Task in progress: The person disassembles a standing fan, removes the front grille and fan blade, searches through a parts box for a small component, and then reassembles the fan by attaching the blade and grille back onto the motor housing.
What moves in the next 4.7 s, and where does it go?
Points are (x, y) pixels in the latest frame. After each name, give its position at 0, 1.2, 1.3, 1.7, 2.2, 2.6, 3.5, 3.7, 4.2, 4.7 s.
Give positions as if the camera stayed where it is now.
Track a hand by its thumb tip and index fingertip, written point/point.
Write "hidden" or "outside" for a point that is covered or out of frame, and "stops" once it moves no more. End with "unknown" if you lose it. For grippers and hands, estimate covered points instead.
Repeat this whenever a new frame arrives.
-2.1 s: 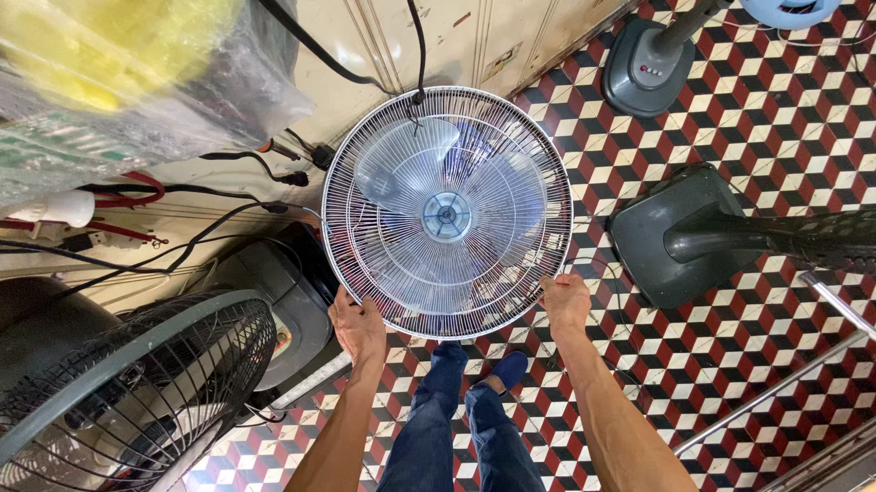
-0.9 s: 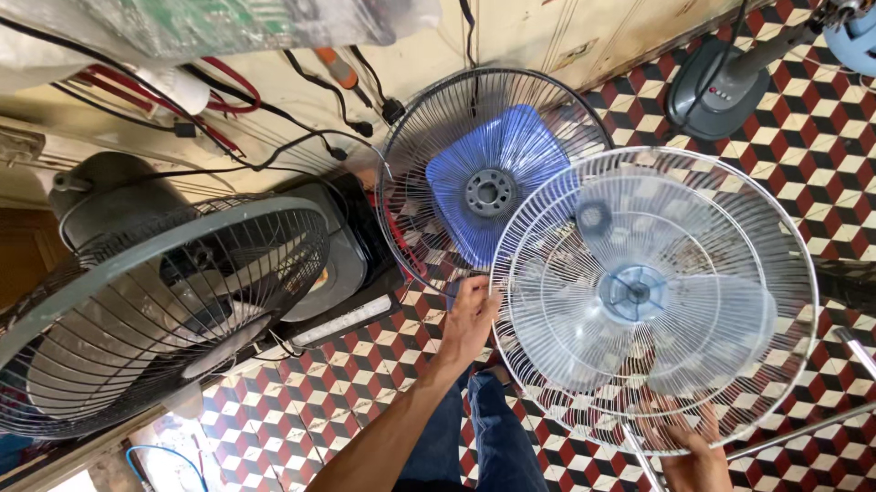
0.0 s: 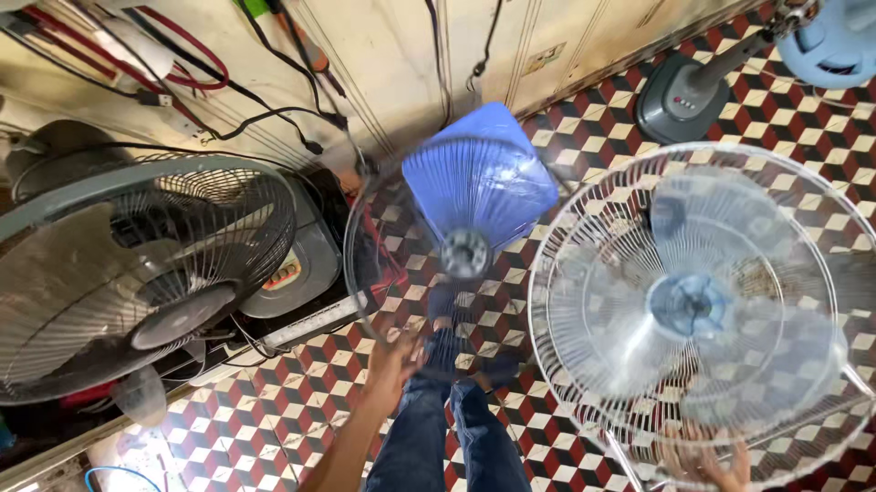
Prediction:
white fan grille with blue blade: (698, 309) (500, 162) stops
black wire grille with black hub: (464, 254) (539, 443) (577, 472) outside outside outside outside outside outside outside
left hand: (413, 339)/(394, 320) (443, 442)/(442, 401) (462, 439)/(465, 398) outside/(601, 473) outside outside outside outside outside outside
right hand: (663, 434)/(688, 398) (641, 374)/(664, 352) (678, 452)/(712, 435) outside outside outside outside outside outside outside

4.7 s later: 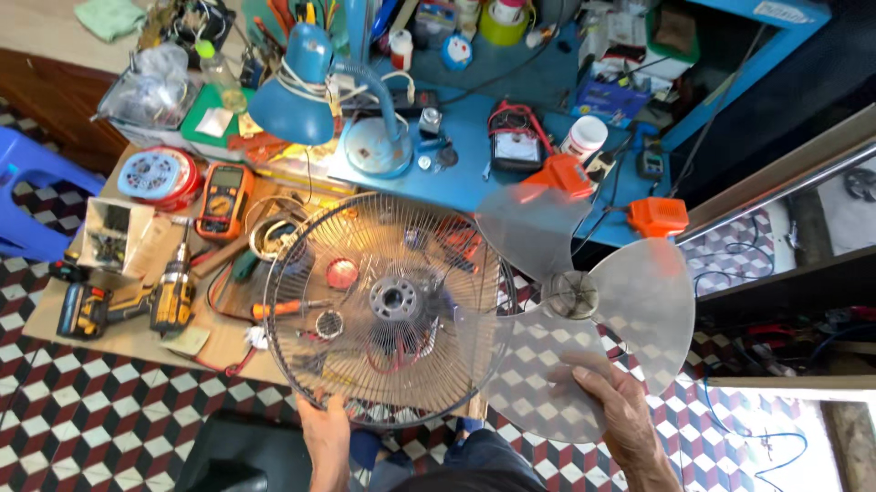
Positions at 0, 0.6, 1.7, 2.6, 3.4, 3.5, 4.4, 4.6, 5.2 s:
black wire grille with black hub: (393, 301) (418, 280) (433, 254) (432, 256) (419, 339) (388, 424) outside outside outside
translucent grey fan blade: (571, 295) (567, 61) (564, 67) (564, 67) hidden hidden hidden hidden hidden
left hand: (340, 392)/(307, 378) (356, 362)/(318, 360) (361, 330)/(336, 328) (360, 327)/(336, 323) outside outside outside outside outside
right hand: (582, 369)/(565, 359) (564, 108)/(556, 102) (520, 222)/(525, 208) (529, 217)/(528, 213) (485, 239)/(467, 242) (460, 253)/(462, 262) outside outside outside

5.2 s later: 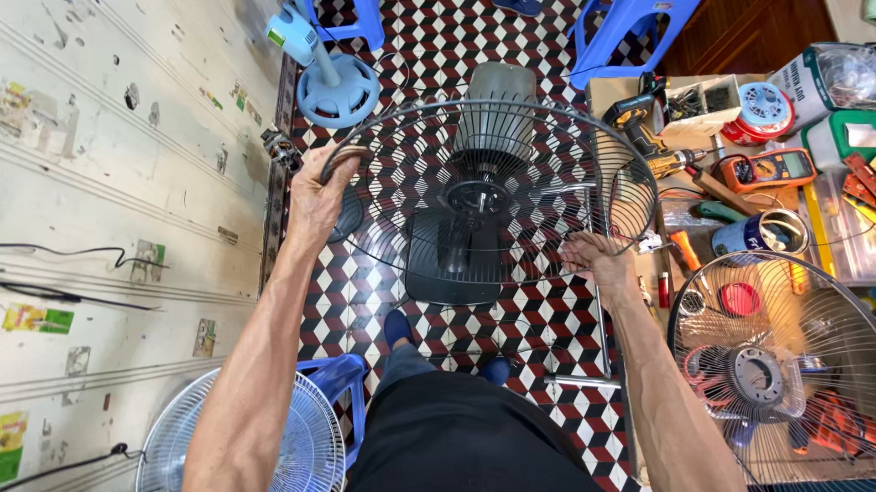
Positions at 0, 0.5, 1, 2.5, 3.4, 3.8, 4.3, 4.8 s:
black wire grille with black hub: (479, 194) (475, 170) (474, 161) (478, 155) (469, 145) (466, 137) (500, 154) (489, 46)
dark grey standing fan body: (490, 148) (490, 148) (490, 148) (490, 148) (508, 166) (500, 179) (513, 195) (503, 163)
left hand: (357, 165)/(359, 153) (357, 142)/(358, 128) (357, 143)/(359, 127) (354, 145)/(355, 126) (351, 165)/(344, 108) (459, 67)/(471, 50) (538, 82)/(542, 96) (524, 61)/(510, 102)
right hand: (579, 241)/(572, 235) (580, 220)/(579, 212) (578, 209)/(579, 201) (546, 228)/(549, 223) (478, 177)/(495, 172) (480, 177)/(488, 165) (506, 201)/(510, 199) (492, 139)/(501, 141)

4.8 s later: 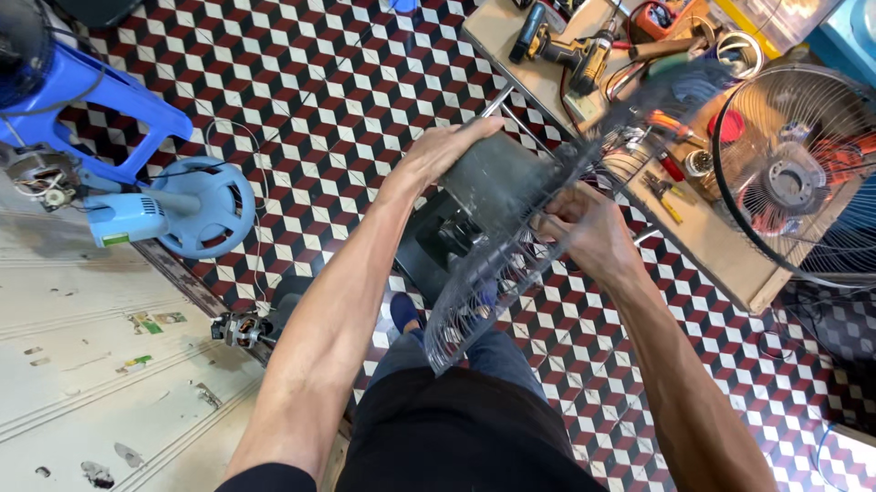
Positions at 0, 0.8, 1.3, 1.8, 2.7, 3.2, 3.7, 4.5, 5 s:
black wire grille with black hub: (554, 212) (591, 233) (597, 264) (597, 264) (597, 264) hidden hidden hidden hidden
dark grey standing fan body: (490, 191) (472, 168) (656, 77) stops
left hand: (495, 131)/(481, 158) (482, 115)/(476, 130) (373, 195)/(381, 194) (413, 205)/(422, 202) (369, 15)/(385, 29) outside outside outside outside
right hand: (541, 228)/(544, 219) (579, 229)/(581, 209) (672, 290)/(664, 288) (520, 359)/(520, 350) (393, 55)/(395, 58) outside outside outside outside

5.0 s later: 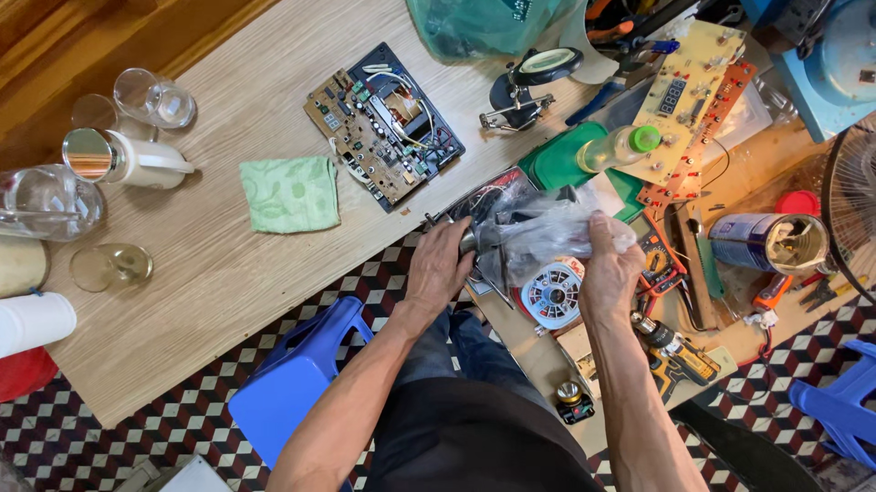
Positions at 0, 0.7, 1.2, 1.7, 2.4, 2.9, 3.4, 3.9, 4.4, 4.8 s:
large clear plastic bag of parts: (554, 232) (555, 221) (553, 210) (555, 196) (589, 212) (653, 269) (668, 279) (678, 283) (688, 276) (680, 282)
thin metal shaft: (490, 283) (489, 276) (481, 288) (466, 329) (441, 245) hidden hidden hidden hidden hidden
round black plastic fan nut: hidden hidden hidden hidden hidden (528, 258) (528, 258) (549, 236) (555, 232) (541, 236)
small clear bag of wired parts: hidden hidden hidden hidden (495, 189) (495, 189) (568, 205) (671, 175) stops
left hand: (471, 256)/(468, 220) (487, 280)/(484, 271) (500, 285)/(504, 284) (434, 372)/(428, 393) (432, 249)/(428, 248) (488, 264)/(480, 249) (531, 214)/(532, 195) (528, 269)/(550, 250) (537, 239)/(544, 234) (523, 264)/(532, 253)
right hand: (597, 220)/(585, 219) (596, 206)/(586, 209) (592, 192)/(584, 192) (597, 176)/(588, 167) (637, 201)/(627, 199) (716, 270)/(706, 259) (732, 281)/(716, 268) (734, 285)/(720, 276) (737, 278)/(721, 271) (728, 283)/(711, 279)

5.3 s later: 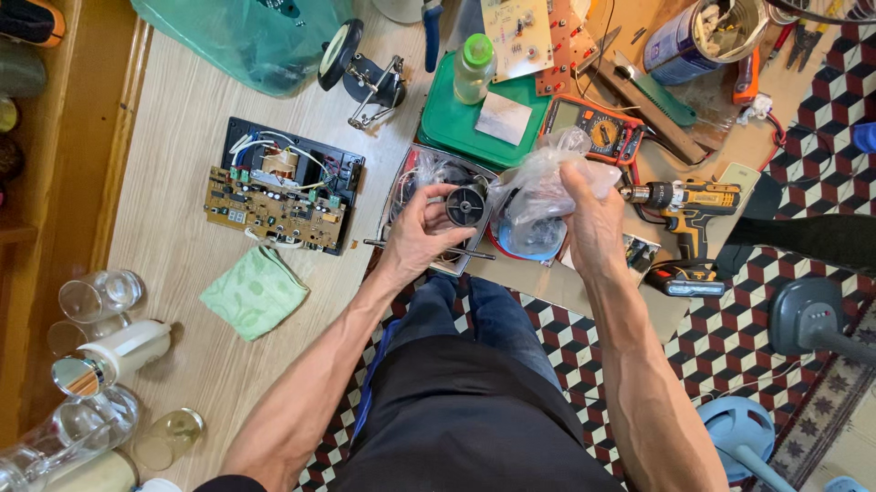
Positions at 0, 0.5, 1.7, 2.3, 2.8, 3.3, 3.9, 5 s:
large clear plastic bag of parts: (550, 184) (567, 205) stops
round black plastic fan nut: (464, 206) (531, 273) (521, 272) (505, 276) hidden hidden (485, 250) hidden
small clear bag of wired parts: (427, 172) (427, 172) (452, 225) (417, 261) (396, 242) (384, 229) (389, 251) (419, 286)
left hand: (468, 234)/(455, 191) (529, 299)/(519, 251) (419, 214)/(409, 212) (480, 285)/(473, 272) (436, 263)/(406, 229) (448, 257)/(428, 220) (414, 231)/(411, 211) (395, 249)/(409, 231)
right hand: (568, 166)/(560, 155) (519, 266)/(526, 239) (496, 266)/(487, 258) (489, 243)/(483, 251) (486, 229)/(485, 231) (479, 214)/(491, 213) (476, 218)/(467, 211) (431, 298)/(422, 275)

